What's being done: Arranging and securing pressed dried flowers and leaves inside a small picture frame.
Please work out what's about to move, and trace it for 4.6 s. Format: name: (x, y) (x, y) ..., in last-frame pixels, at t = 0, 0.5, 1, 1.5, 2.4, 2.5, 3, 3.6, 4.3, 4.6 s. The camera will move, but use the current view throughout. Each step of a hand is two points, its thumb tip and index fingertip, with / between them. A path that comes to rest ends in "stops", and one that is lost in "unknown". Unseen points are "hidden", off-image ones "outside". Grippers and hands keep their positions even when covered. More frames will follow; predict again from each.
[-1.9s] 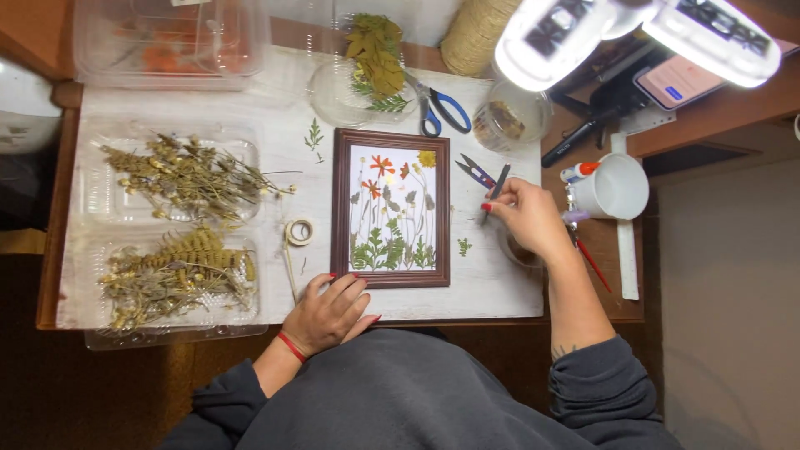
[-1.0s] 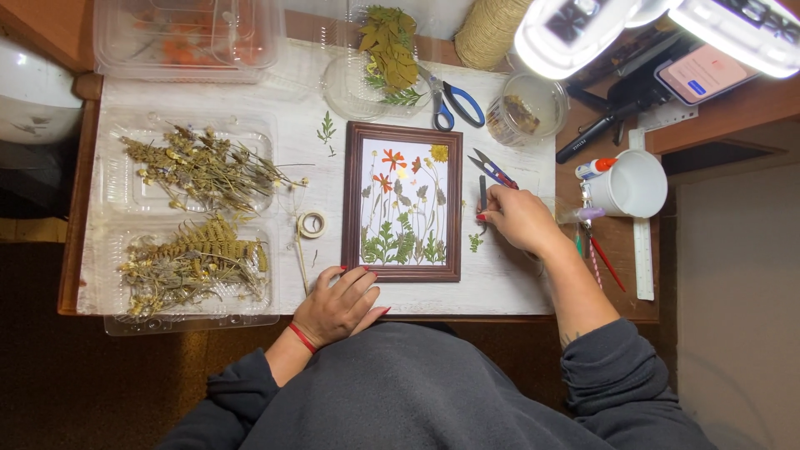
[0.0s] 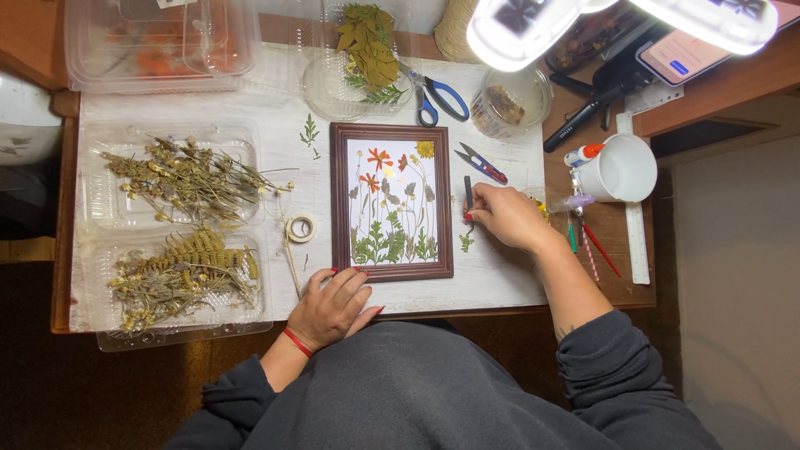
dark metal tweezers: (469, 201) (472, 196) (376, 187) (355, 192) (356, 188) (357, 188) (361, 186) (371, 180) (495, 180) (499, 181)
small green leaf sprig: (466, 241) (463, 238) (373, 237) (361, 241) (364, 237) (364, 236) (365, 235) (358, 235) stops
right hand: (471, 216)/(481, 207) (477, 211)/(481, 206) (381, 204)/(387, 196) (362, 210)/(366, 202) (364, 204)/(368, 195) (364, 205)/(367, 195) (366, 204)/(371, 193) (372, 196)/(375, 187) (482, 189)/(487, 182) (486, 189)/(490, 183)

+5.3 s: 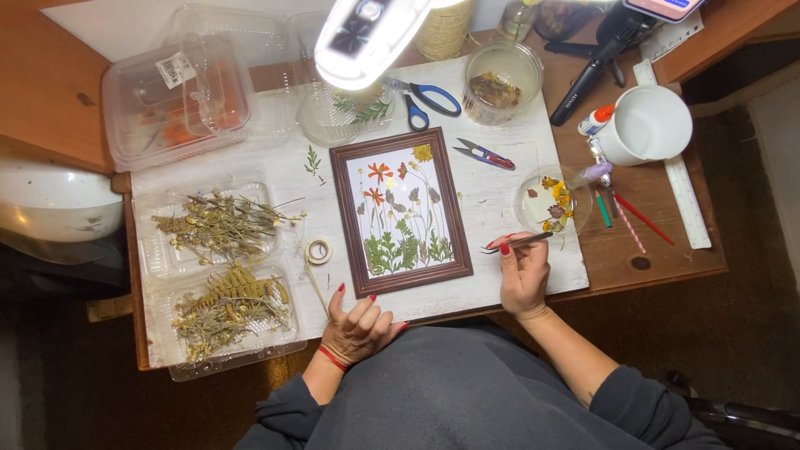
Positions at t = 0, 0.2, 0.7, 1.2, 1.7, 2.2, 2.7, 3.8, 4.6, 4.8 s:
left hand: (404, 325)/(389, 315) (403, 324)/(388, 315) (393, 306)/(374, 297) (392, 304)/(367, 292) (396, 306)/(366, 296) (396, 306)/(368, 296) (392, 304)/(367, 293) (392, 304)/(374, 281) stops

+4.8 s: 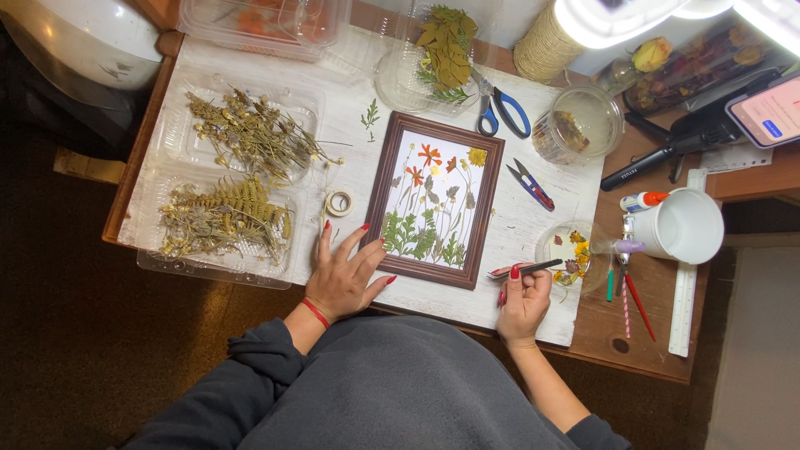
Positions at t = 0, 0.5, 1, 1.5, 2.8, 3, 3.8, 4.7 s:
dark metal tweezers: (526, 269) (527, 268) (528, 268) (533, 270) (525, 271) (525, 271) (539, 253) (488, 167)
left hand: (389, 280)/(382, 252) (389, 279)/(383, 250) (391, 279)/(383, 253) (392, 299)/(391, 273) (390, 303)/(386, 279) (390, 302)/(386, 278) (388, 304)/(384, 280) (429, 215)/(429, 177)
right hand: (514, 272)/(519, 271) (514, 271)/(520, 271) (516, 271)/(522, 271) (519, 272)/(524, 270) (512, 271)/(516, 271) (511, 271)/(515, 271) (523, 255)/(525, 250) (483, 170)/(482, 176)

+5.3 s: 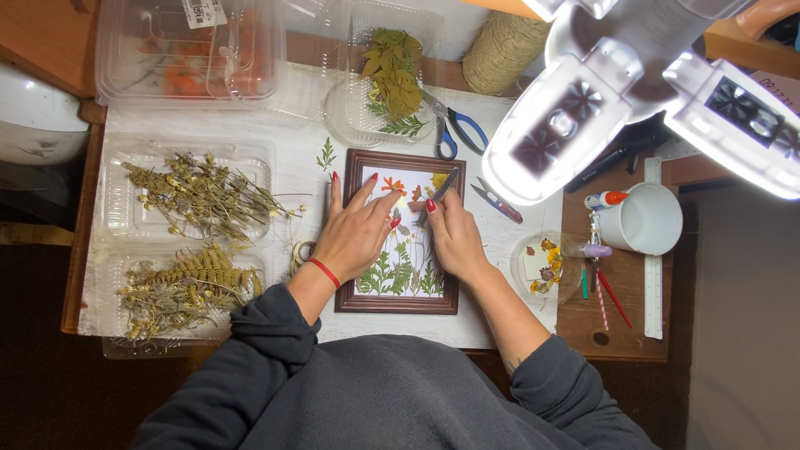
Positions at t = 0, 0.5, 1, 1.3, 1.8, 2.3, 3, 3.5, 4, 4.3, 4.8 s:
dark metal tweezers: (439, 195) (435, 197) (432, 199) (438, 196) (444, 180) (438, 179) (440, 180) (471, 182) (456, 189) (431, 170) (418, 175)
small yellow pressed flower: hidden hidden hidden hidden hidden hidden hidden (433, 186) (410, 191) (384, 175) (376, 191)
left hand: (390, 222)/(397, 192) (395, 225)/(400, 192) (395, 224)/(400, 195) (396, 225)/(401, 198) (394, 233)/(397, 203) (396, 233)/(398, 204) (398, 232)/(401, 202) (322, 223)/(322, 199) (319, 244)/(319, 222) (317, 249)/(317, 227) (317, 253)/(315, 230)
right hand: (430, 203)/(428, 200) (427, 204)/(426, 197) (425, 207)/(425, 201) (429, 205)/(429, 203) (442, 189)/(446, 185) (430, 188)/(438, 182) (431, 187)/(437, 183) (467, 186)/(470, 186) (449, 191)/(454, 189) (421, 171)/(429, 171) (411, 178)/(418, 177)

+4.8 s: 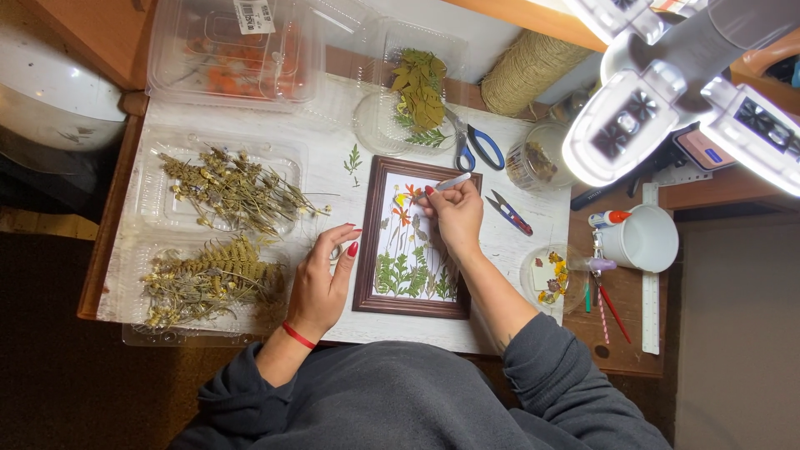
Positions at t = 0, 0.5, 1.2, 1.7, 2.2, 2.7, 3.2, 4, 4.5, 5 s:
dark metal tweezers: (440, 188) (450, 185) (438, 228) (455, 242) (467, 207) (464, 208) (463, 207) (516, 219) (541, 226) (527, 217)
small yellow pressed flower: (400, 199) (412, 203) (407, 267) (421, 278) (426, 213) stops
left hand: (351, 248)/(349, 228) (353, 252)/(351, 231) (396, 275)/(395, 252) (406, 276)/(412, 266) (386, 262)/(393, 255) (386, 264)/(393, 257) (384, 264)/(392, 256) (376, 270)/(382, 257) (358, 297)/(355, 282) (383, 309)/(379, 310)
right hand: (433, 190)/(440, 190) (446, 190)/(451, 187) (435, 238)/(435, 227) (449, 254)/(454, 248) (459, 210)/(466, 207) (456, 210)/(464, 210) (456, 208)/(463, 209) (510, 222)/(515, 217) (532, 230)/(536, 223) (519, 225)/(520, 220)

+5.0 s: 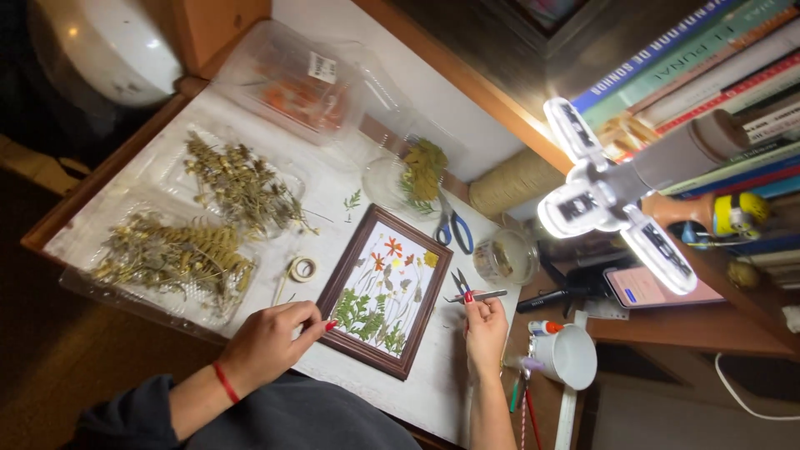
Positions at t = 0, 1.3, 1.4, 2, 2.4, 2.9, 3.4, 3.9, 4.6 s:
dark metal tweezers: (479, 296) (433, 260) (433, 261) (431, 261) (433, 262) (433, 252) (428, 247) (423, 245) (443, 258)
left hand: (323, 328)/(318, 329) (383, 294)/(397, 270) (383, 294)/(396, 270) (379, 293)/(397, 270) (379, 291)/(397, 270) (379, 277)/(391, 252) (382, 276)/(393, 253) (383, 275)/(394, 256) (384, 261)/(386, 251)
right hand: (470, 301)/(472, 297) (428, 266)/(431, 266) (428, 267)/(431, 264) (424, 267)/(426, 265) (426, 267)/(429, 264) (426, 257)/(428, 256) (423, 254)/(425, 250) (421, 252)/(424, 249) (432, 265)/(431, 264)

